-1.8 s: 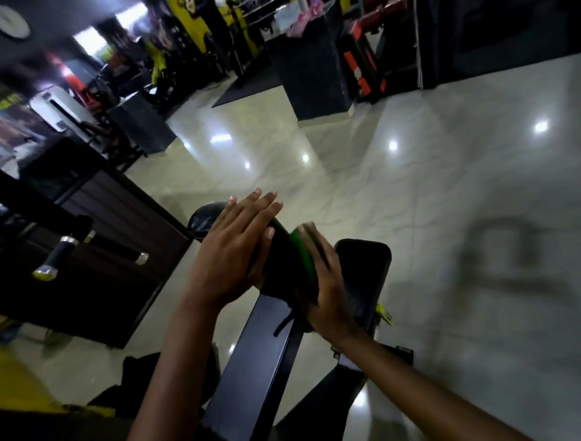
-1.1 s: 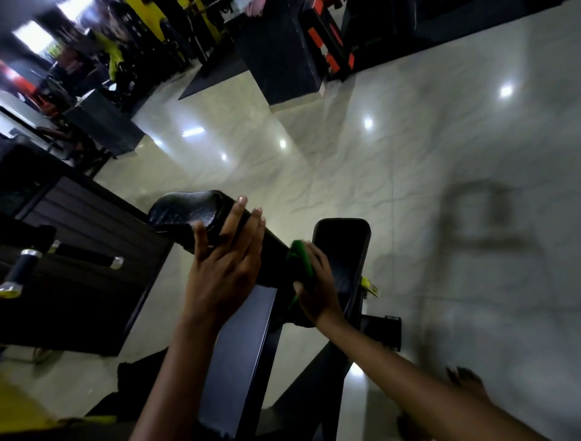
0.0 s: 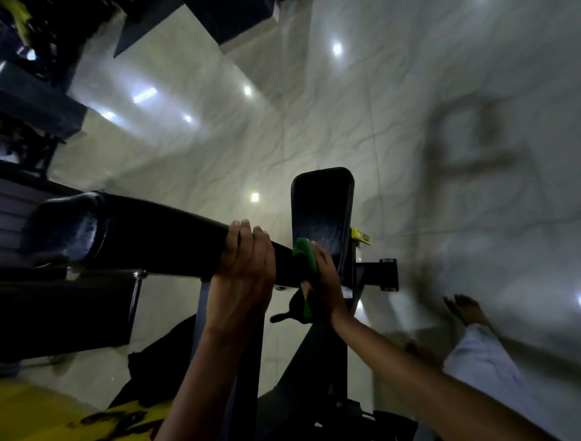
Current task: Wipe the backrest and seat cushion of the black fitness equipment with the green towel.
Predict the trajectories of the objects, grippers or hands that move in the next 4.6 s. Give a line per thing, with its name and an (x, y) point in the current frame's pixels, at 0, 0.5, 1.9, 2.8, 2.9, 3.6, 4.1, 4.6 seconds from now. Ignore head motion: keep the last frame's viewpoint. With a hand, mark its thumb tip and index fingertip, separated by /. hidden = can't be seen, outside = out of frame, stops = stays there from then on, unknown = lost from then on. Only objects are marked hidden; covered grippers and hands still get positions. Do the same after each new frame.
green and black towel: (304, 268) (321, 261) (290, 212) (264, 202) (266, 192) (294, 232) (306, 265) (308, 257)
left hand: (252, 257)/(249, 235) (268, 263)/(264, 245) (285, 244)/(277, 246) (301, 218)/(279, 221) (304, 211)/(282, 224) (319, 223)/(320, 243) (322, 223)/(325, 242) (322, 222)/(326, 240)
right hand: (307, 278)/(309, 248) (315, 268)/(316, 264) (293, 220)/(289, 209) (273, 196)/(263, 204) (274, 188)/(264, 197) (295, 221)/(289, 242) (311, 258)/(303, 278) (313, 252)/(305, 272)

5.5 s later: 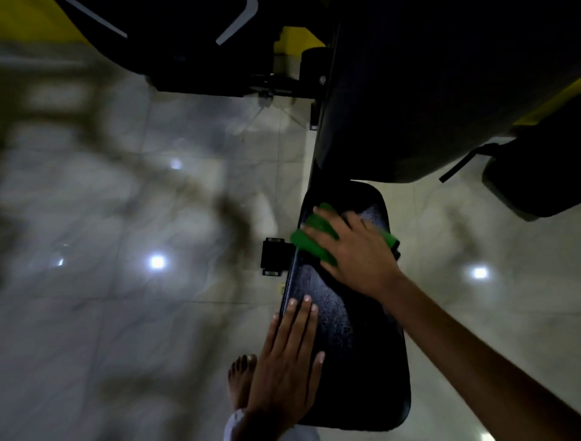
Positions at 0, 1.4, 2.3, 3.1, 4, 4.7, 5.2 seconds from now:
green and black towel: (325, 236) (377, 297) (386, 379) (289, 355) (339, 367) (394, 225) (396, 219)
left hand: (319, 349)/(311, 306) (347, 236)/(364, 210) (338, 253)/(365, 240) (339, 252)/(367, 241) (349, 246)/(371, 227) (363, 236)/(365, 203) (365, 236)/(368, 204)
right hand: (321, 262)/(308, 226) (360, 305)/(370, 273) (383, 380)/(409, 358) (275, 351)/(285, 318) (320, 373)/(334, 340) (389, 221)/(389, 204) (390, 219)/(393, 205)

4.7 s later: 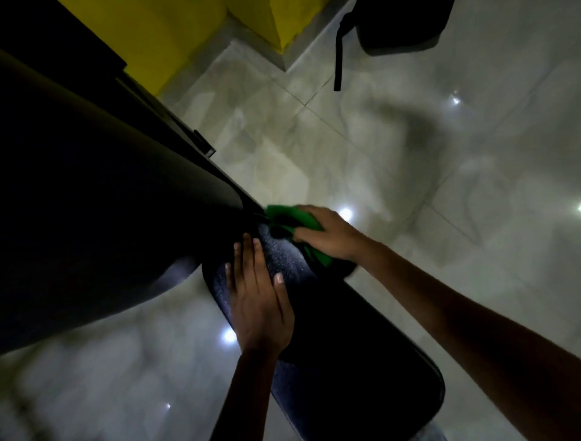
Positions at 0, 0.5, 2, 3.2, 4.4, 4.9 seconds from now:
green and black towel: (295, 227) (290, 222) (408, 317) outside outside outside
left hand: (274, 271)/(252, 240) (276, 270)/(254, 238) (311, 297)/(298, 255) (355, 393)/(393, 372) (348, 391)/(392, 386) (328, 405)/(373, 423)
right hand: (287, 230)/(275, 214) (286, 227)/(276, 215) (401, 321)/(393, 296) outside outside outside

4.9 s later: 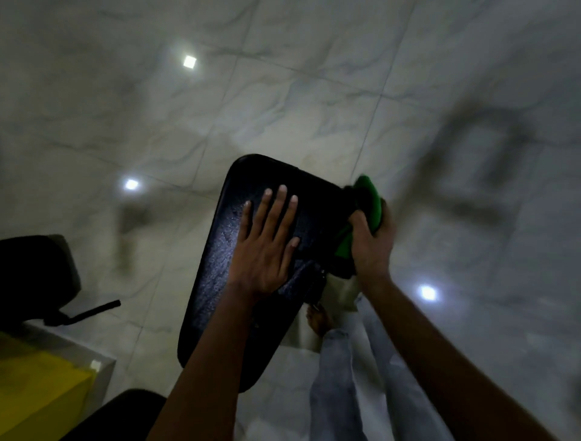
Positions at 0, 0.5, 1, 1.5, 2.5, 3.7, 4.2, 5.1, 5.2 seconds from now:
green and black towel: (361, 218) (359, 226) (234, 151) (200, 203) (226, 307) (309, 320) (301, 337) (203, 342) (190, 342)
left hand: (293, 234)/(287, 196) (292, 230)/(288, 194) (282, 203)/(256, 181) (259, 217)/(230, 238) (270, 239)/(259, 273) (282, 233)/(315, 247) (273, 263)/(298, 289) (272, 267)/(292, 298) (271, 267)/(291, 298)
right hand: (353, 208)/(360, 196) (354, 220)/(357, 203) (239, 158)/(217, 150) (209, 206)/(192, 216) (235, 291)/(226, 324) (320, 304)/(322, 314) (310, 334)/(306, 344) unknown

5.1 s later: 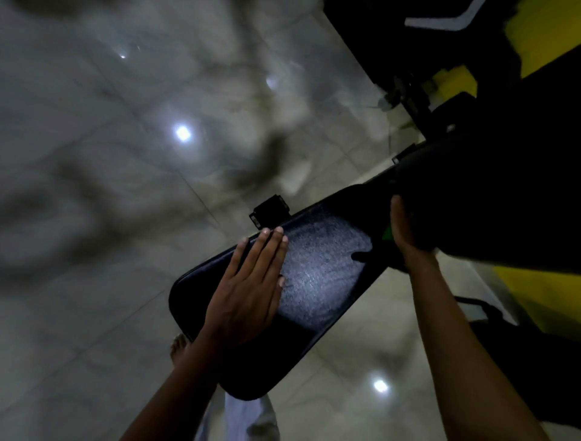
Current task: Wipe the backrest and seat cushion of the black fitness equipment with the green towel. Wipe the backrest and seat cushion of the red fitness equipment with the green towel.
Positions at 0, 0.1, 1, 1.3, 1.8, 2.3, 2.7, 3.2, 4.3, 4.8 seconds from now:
green and black towel: (375, 242) (386, 248) (359, 269) hidden hidden hidden hidden hidden hidden hidden
left hand: (279, 274)/(278, 236) (280, 275)/(280, 236) (271, 270)/(289, 207) unknown

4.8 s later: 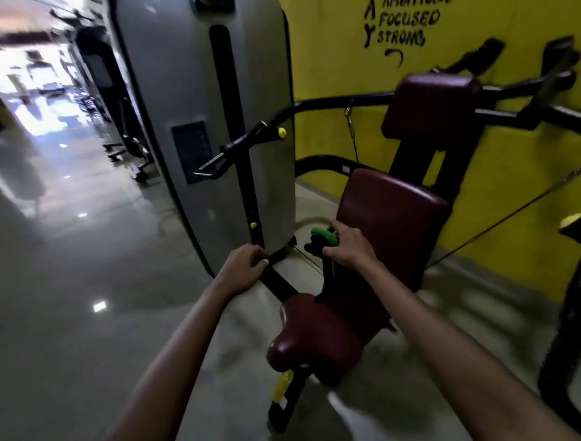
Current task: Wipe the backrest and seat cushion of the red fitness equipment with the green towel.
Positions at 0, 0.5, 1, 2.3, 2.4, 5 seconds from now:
green and black towel: (327, 250) (317, 298) (296, 326) (338, 331) (329, 329) (308, 306)
left hand: (265, 258)/(268, 254) (287, 270)/(291, 271) (286, 311)/(292, 307) (302, 316)/(304, 308) (305, 316)/(305, 307) unknown
right hand: (324, 250)/(328, 234) (317, 289)/(326, 284) (284, 330)/(299, 324) (334, 329)/(350, 327) (322, 331)/(338, 329) (307, 310)/(303, 295)

